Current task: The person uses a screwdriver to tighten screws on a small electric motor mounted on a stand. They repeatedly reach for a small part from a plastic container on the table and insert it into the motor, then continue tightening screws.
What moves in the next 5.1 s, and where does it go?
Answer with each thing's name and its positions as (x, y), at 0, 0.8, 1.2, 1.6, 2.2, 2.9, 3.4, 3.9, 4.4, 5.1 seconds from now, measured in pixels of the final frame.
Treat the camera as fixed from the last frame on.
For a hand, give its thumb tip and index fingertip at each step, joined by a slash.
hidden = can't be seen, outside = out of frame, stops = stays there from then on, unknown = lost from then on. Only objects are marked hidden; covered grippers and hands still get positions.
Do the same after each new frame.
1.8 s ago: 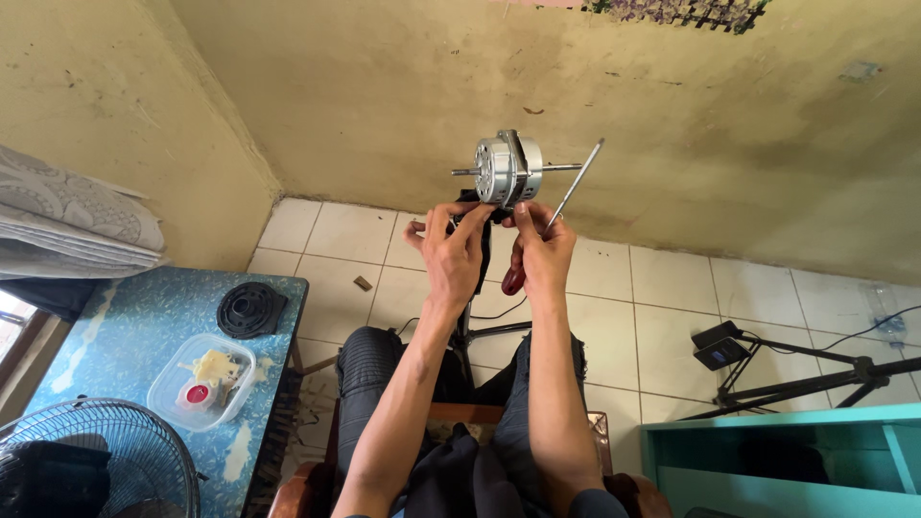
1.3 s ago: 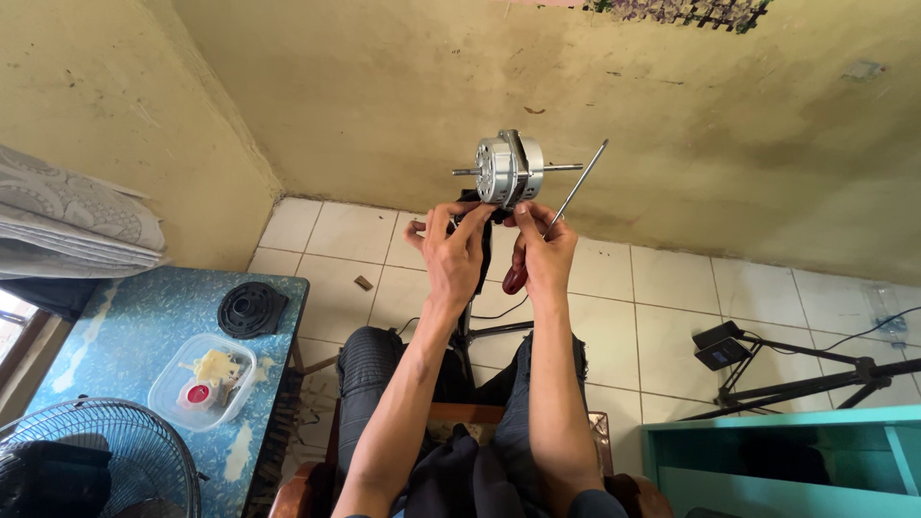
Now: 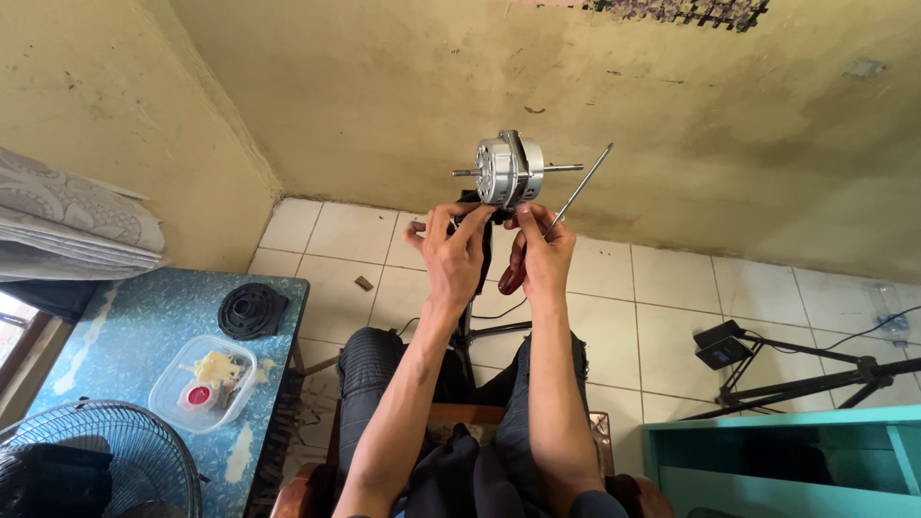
red-handled screwdriver: (554, 224) (554, 226) (553, 228) (557, 231) (554, 242) (499, 273) (453, 272) (421, 258) (416, 246) (395, 221)
silver electric motor: (509, 170) (508, 168) (507, 169) (506, 170) (506, 170) (531, 176) (514, 176) (512, 171) (509, 166) (507, 166)
left hand: (479, 219)/(489, 207) (478, 221)/(488, 207) (478, 221)/(489, 209) (480, 220)/(489, 207) (488, 246)/(481, 225) (468, 304)/(477, 267) (426, 305)/(429, 273) (401, 281)/(412, 260) (383, 273)/(412, 239) (365, 246)/(407, 207)
right hand: (525, 207)/(516, 210) (547, 204)/(517, 215) (547, 208)/(520, 217) (550, 210)/(529, 223) (550, 238)/(523, 237) (577, 197)/(573, 171) (544, 219)/(549, 190) (529, 218)/(538, 199) (516, 216)/(524, 199) (513, 216)/(518, 199)

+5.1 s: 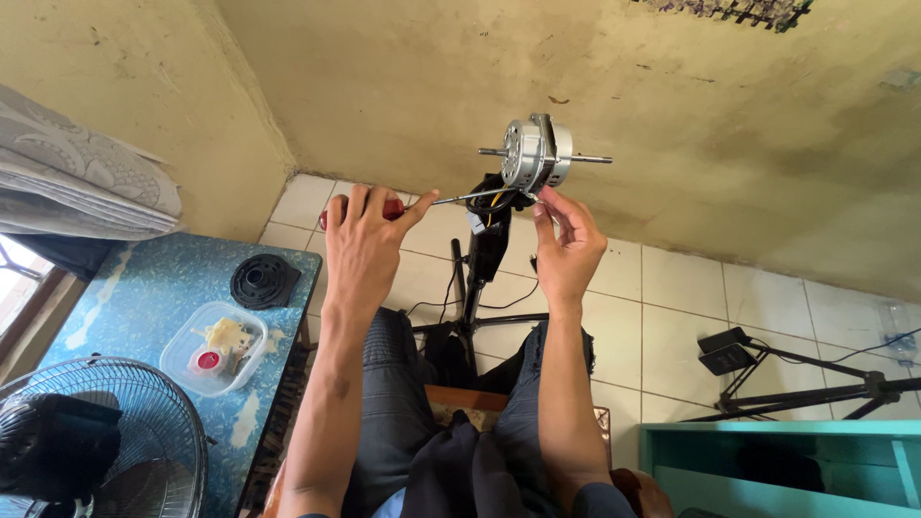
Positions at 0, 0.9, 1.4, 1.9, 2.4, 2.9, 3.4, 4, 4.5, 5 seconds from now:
left hand: (386, 228)/(432, 191) (383, 225)/(429, 189) (384, 226)/(434, 191) (385, 221)/(429, 186) (387, 221)/(432, 185) (429, 204)/(413, 202) (440, 200)/(425, 191) (442, 197)/(430, 193) (430, 197)/(440, 186) (446, 192)/(443, 187)

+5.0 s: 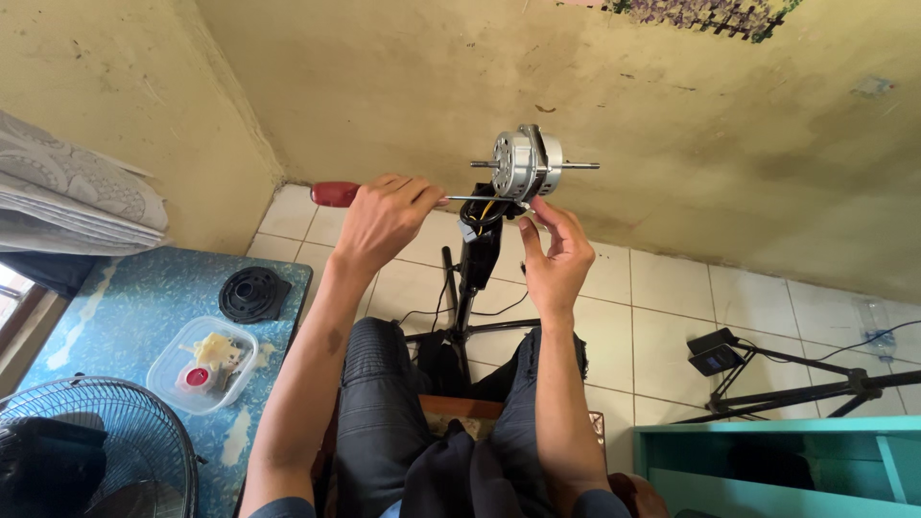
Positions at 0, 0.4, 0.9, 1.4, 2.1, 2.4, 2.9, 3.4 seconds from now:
red-handled screwdriver: (412, 197) (415, 204) (418, 205) (419, 206) (417, 219) (415, 217) (416, 204) (414, 216)
left hand: (437, 202)/(434, 197) (445, 208)/(434, 199) (457, 207)/(439, 204) (459, 210)/(449, 202) (457, 221)/(449, 214) (451, 220)/(451, 209) (440, 208)/(444, 202) (450, 210)/(452, 210)
right hand: (524, 221)/(535, 200) (523, 220)/(536, 199) (528, 221)/(539, 199) (546, 228)/(580, 205) (539, 224)/(575, 198) (538, 223)/(573, 197) stops

